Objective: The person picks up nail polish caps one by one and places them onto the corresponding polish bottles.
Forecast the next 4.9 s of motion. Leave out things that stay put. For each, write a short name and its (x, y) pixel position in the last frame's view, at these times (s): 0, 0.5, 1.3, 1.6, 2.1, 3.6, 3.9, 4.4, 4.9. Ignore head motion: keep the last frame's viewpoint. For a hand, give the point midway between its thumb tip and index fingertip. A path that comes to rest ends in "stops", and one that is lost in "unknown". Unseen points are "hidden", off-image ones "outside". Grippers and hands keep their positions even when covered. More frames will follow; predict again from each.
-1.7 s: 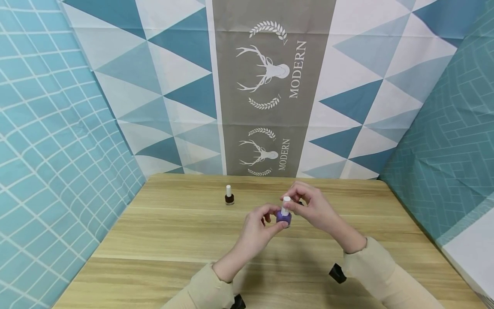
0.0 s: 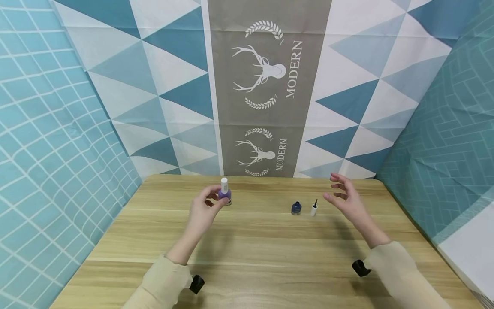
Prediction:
purple nail polish bottle with white cap: (225, 193) (211, 192) (210, 197) (212, 201) stops
left hand: (220, 195) (207, 195) (205, 200) (206, 204) (206, 205) (233, 206) (248, 203) (271, 201) (284, 203)
right hand: (326, 185) (323, 192) (315, 205) (312, 208) (310, 210) stops

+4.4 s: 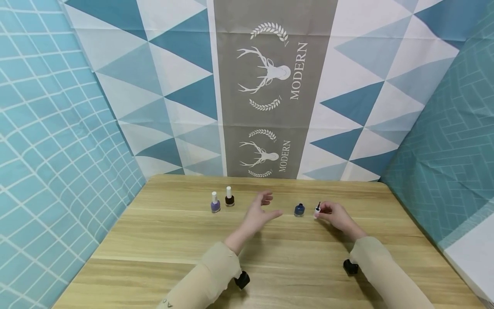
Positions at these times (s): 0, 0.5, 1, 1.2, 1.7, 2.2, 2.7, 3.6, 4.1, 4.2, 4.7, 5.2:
dark blue nail polish bottle: (299, 210) (299, 210) (299, 210) (299, 210) (299, 209) (300, 209) (300, 211) (288, 201) (279, 194) (278, 194) (275, 196) (264, 204)
white brush cap of the blue polish: (317, 212) (317, 212) (317, 212) (317, 211) (317, 211) (317, 212) (317, 211) (323, 202) (324, 191) (325, 189) (323, 188) (324, 183)
left hand: (274, 202) (288, 204) (291, 208) (293, 209) (296, 210) (296, 212) (296, 214) (286, 203) (276, 197) (275, 197) (271, 199) (261, 208)
right hand: (314, 215) (314, 215) (314, 215) (314, 215) (314, 215) (314, 215) (314, 215) (319, 205) (320, 194) (321, 192) (321, 189) (322, 184)

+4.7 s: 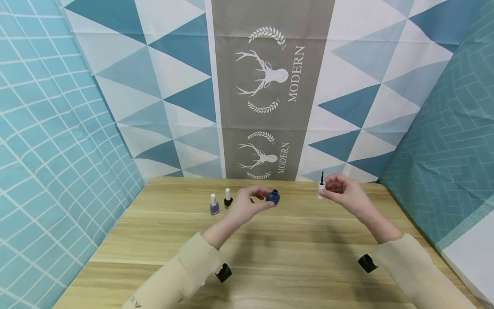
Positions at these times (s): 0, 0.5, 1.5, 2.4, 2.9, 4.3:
dark blue nail polish bottle: (273, 197) (262, 206) (268, 222) (273, 221) stops
white brush cap of the blue polish: (321, 189) (322, 184) (315, 185) (305, 194) (303, 199) (297, 207)
left hand: (270, 201) (259, 209) (264, 225) (270, 224) stops
right hand: (319, 190) (319, 185) (309, 185) (296, 197) (295, 203) (289, 212)

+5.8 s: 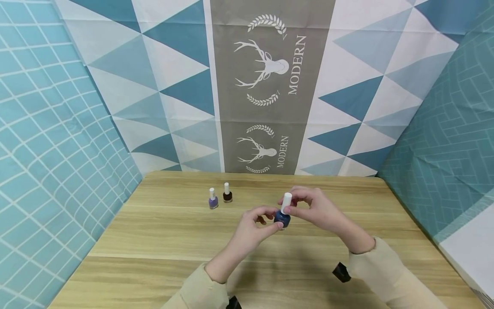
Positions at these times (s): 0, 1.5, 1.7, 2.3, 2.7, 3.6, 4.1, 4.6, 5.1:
right hand: (278, 209) (278, 199) (281, 194) (281, 197) (282, 197) (282, 199) stops

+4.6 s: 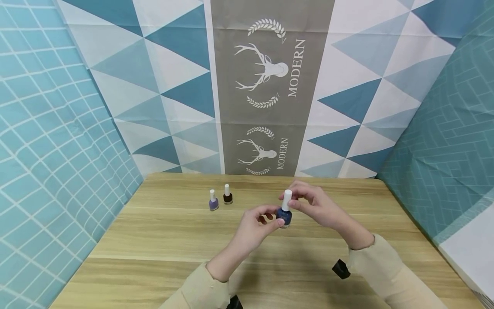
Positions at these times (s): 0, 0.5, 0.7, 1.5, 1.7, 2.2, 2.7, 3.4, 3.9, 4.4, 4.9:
right hand: (281, 203) (282, 203) (281, 203) (278, 197) (280, 198) (281, 200) (281, 199) (283, 200) (282, 200) (280, 193) (281, 200)

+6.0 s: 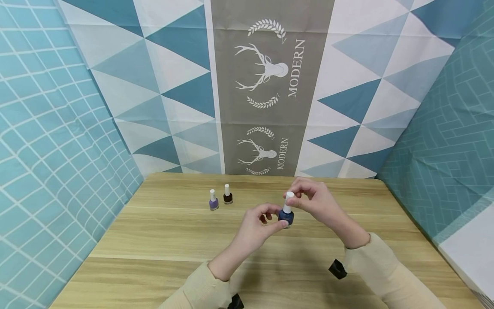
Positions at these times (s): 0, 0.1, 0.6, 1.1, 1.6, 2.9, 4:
right hand: (282, 201) (283, 201) (283, 201) (280, 202) (281, 203) (279, 197) (280, 213)

